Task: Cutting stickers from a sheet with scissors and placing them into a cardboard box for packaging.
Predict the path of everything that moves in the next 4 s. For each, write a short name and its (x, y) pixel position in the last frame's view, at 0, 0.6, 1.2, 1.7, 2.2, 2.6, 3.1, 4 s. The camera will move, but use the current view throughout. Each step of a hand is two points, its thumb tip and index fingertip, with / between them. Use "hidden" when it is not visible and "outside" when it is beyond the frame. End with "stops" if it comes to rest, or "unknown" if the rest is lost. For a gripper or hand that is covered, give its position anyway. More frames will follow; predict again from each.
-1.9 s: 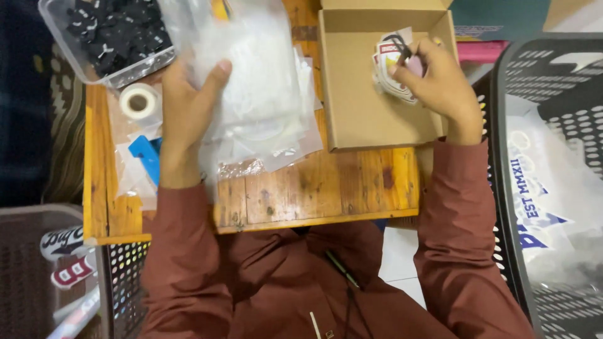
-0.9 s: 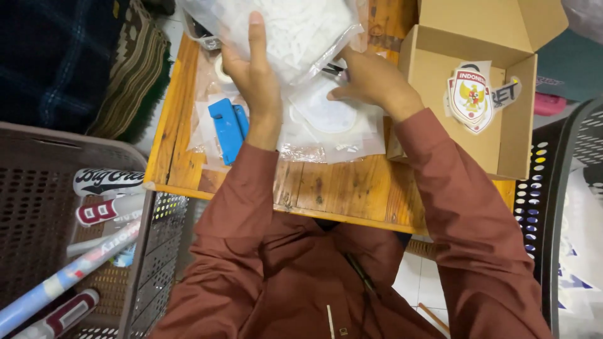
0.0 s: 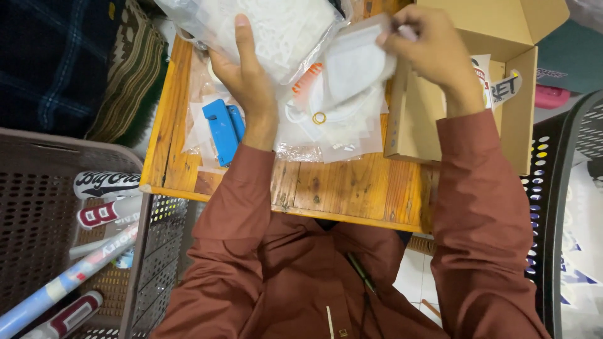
clear plastic bag of white pieces: (273, 33) (316, 55) (309, 52) stops
pink-handled thread snips: (405, 32) (507, 33) (432, 54) (444, 59) (477, 51) (463, 54) (463, 60) (461, 59)
large Indonesia sticker on translucent sheet: (356, 61) (440, 46) (423, 45) (433, 42) (429, 49) (413, 50) (403, 51) (395, 45)
left hand: (240, 22)/(214, 5) (308, 39)/(289, 11) (410, 124)/(415, 40) (389, 52)/(384, 38) (371, 48)/(370, 23) (353, 41)/(352, 21) (350, 43)/(349, 22) (357, 38)/(362, 15)
right hand: (380, 39)/(389, 40) (483, 25)/(494, 34) (416, 48)/(429, 34) (432, 62)/(432, 42) (460, 49)/(470, 47) (451, 51)/(458, 42) (440, 48)/(455, 45) (426, 57)/(452, 57)

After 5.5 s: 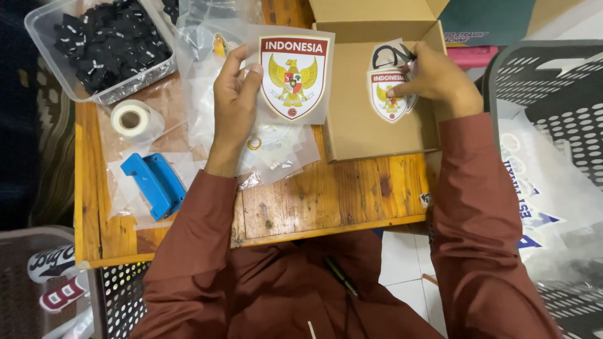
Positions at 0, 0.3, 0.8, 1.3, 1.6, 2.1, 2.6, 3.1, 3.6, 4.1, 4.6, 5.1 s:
pink-handled thread snips: (411, 57) (419, 56) (398, 67) (439, 58) (411, 52) (351, 40) (351, 50) (353, 51) (352, 52) (361, 49) (404, 35) (393, 50)
large Indonesia sticker on translucent sheet: (293, 75) (293, 76) (293, 75) (287, 71) (289, 75) (279, 54) (288, 54) (288, 54) (288, 55) (296, 53) (284, 62) (277, 95)
small Indonesia shield sticker: (389, 96) (383, 105) (385, 109) (393, 76) (366, 120) (297, 89) (295, 81) (296, 81) (296, 81) (304, 79) (345, 53) (330, 74)
left hand: (260, 67)/(260, 49) (260, 66)/(260, 49) (259, 66)/(260, 49) (256, 64)/(254, 42) (261, 67)/(261, 43) (284, 80)/(263, 41) (275, 71)/(258, 43) (276, 73)/(262, 44) (276, 73)/(261, 44) (268, 69)/(264, 44) (253, 63)/(248, 43) (268, 80)/(261, 51)
right hand: (390, 99)/(405, 64) (403, 84)/(413, 62) (387, 111)/(402, 77) (418, 85)/(425, 62) (387, 94)/(399, 56) (312, 60)/(335, 38) (313, 71)/(338, 49) (314, 67)/(340, 50) (315, 67)/(342, 51) (325, 63)/(347, 47) (366, 44)/(395, 33) (356, 64)/(381, 47)

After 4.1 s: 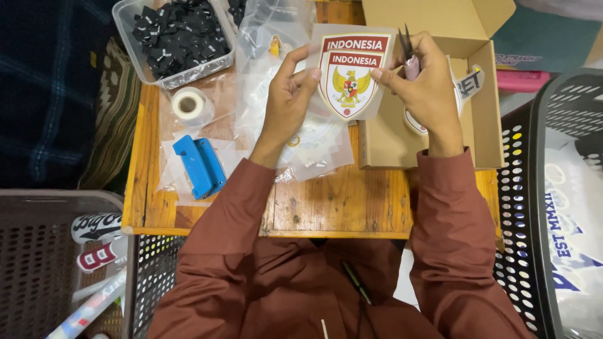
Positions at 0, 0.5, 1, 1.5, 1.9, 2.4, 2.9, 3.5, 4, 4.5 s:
pink-handled thread snips: (411, 61) (458, 51) (444, 65) (408, 71) (395, 70) (376, 77) (368, 97) (370, 105) stops
large Indonesia sticker on translucent sheet: (352, 58) (344, 64) (331, 93) (307, 125) stops
small Indonesia shield sticker: (351, 85) (394, 63) (377, 82) (345, 89) (332, 76) (326, 68) (330, 74) (337, 78) stops
left hand: (319, 71)/(318, 47) (305, 65)/(303, 45) (317, 82)/(314, 54) (343, 97)/(339, 83) (328, 76)/(306, 45) (327, 78)/(318, 47) (331, 83)/(323, 51) (336, 88)/(330, 57) stops
right hand: (373, 71)/(397, 58) (416, 56)/(448, 48) (405, 75)/(433, 60) (371, 82)/(398, 71) (359, 70)/(387, 68) (380, 72)/(361, 71) (376, 80)/(355, 87) (381, 78)/(365, 87) stops

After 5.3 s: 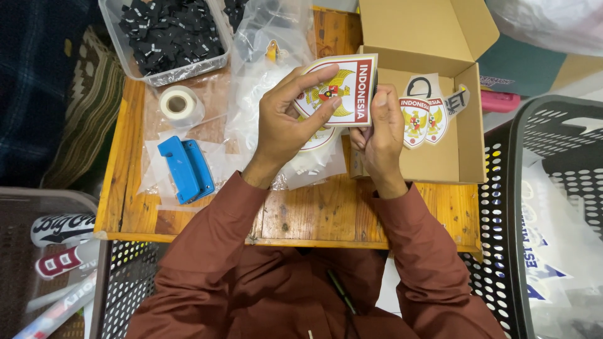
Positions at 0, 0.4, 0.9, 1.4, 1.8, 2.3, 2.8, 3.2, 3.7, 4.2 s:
pink-handled thread snips: (369, 121) (372, 121) (374, 119) (381, 104) (384, 96) (385, 91) (400, 91) (406, 94) (369, 109) (372, 106)
small Indonesia shield sticker: (338, 91) (341, 94) (343, 96) (347, 100) (349, 101) (350, 104) (347, 101) (343, 97) (333, 85) (338, 88)
left hand: (338, 100)/(334, 70) (340, 103)/(337, 73) (347, 108)/(340, 74) (350, 112)/(344, 78) (349, 112)/(345, 79) (351, 116)/(347, 82) (350, 113)/(345, 80) (343, 107)/(339, 76) (333, 95)/(323, 64) (337, 99)/(329, 69)
right hand: (380, 95)/(366, 101) (382, 94)/(368, 100) (389, 95)/(368, 93) (391, 95)/(370, 93) (393, 94)/(372, 93) (394, 93)/(373, 92) (416, 85)/(389, 77) (416, 79)/(383, 83) (379, 92)/(364, 101) (381, 93)/(369, 102)

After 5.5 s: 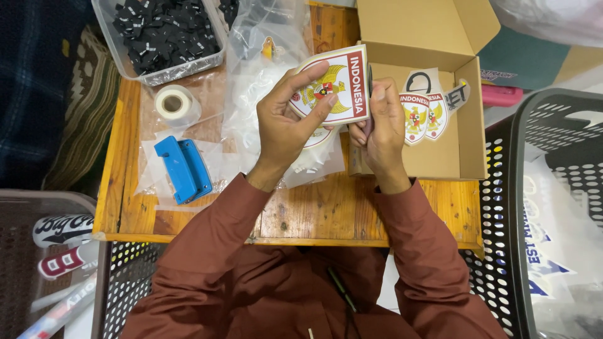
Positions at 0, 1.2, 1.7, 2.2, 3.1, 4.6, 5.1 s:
pink-handled thread snips: (368, 104) (365, 109) (366, 109) (367, 106) (366, 107) (441, 98) (426, 80)
large Indonesia sticker on translucent sheet: (318, 135) (318, 135) (318, 135) (318, 135) (318, 135) (325, 123) (319, 121)
small Indonesia shield sticker: (333, 87) (328, 82) (329, 83) (332, 85) (330, 85) (412, 122) (398, 111)
left hand: (333, 98)/(323, 66) (328, 94)/(317, 63) (329, 94)/(318, 63) (332, 96)/(320, 64) (332, 96)/(319, 64) (314, 99)/(308, 74) (313, 101)/(305, 74)
right hand: (377, 90)/(368, 101) (371, 92)/(364, 102) (373, 92)/(364, 102) (375, 93)/(367, 102) (374, 91)/(367, 102) (430, 110)/(435, 110) (410, 101)/(416, 90)

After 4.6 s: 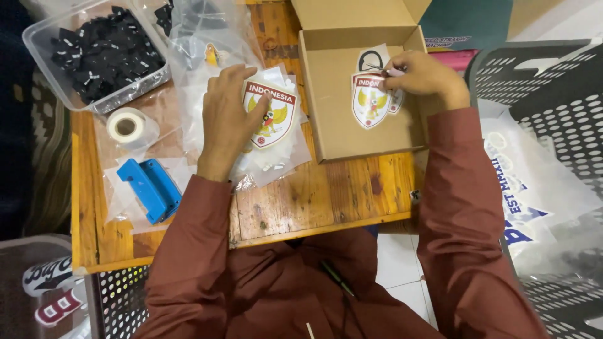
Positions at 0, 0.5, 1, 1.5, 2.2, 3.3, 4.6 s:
pink-handled thread snips: (392, 72) (373, 56) (352, 36) (399, 61) (399, 67) (351, 52) (337, 42)
large Indonesia sticker on translucent sheet: (269, 115) (269, 113) (272, 116) (271, 114) (272, 113) (270, 104) (275, 78)
small Indonesia shield sticker: (369, 100) (354, 91) (327, 76) (327, 76) (327, 76) hidden hidden
small Indonesia shield sticker: (395, 100) (395, 100) (395, 100) (383, 91) (383, 95) (330, 78) (322, 89)
left hand: (266, 95)/(254, 71) (265, 97)/(252, 72) (272, 118)/(248, 68) (249, 101)/(246, 65) (253, 102)/(250, 68) (249, 82)/(248, 68) (260, 84)/(252, 58)
right hand: (383, 85)/(389, 84) (363, 80)/(366, 68) (337, 57)/(349, 42) (380, 95)/(405, 69) (372, 104)/(408, 76) (328, 74)/(357, 61) (303, 58)/(331, 50)

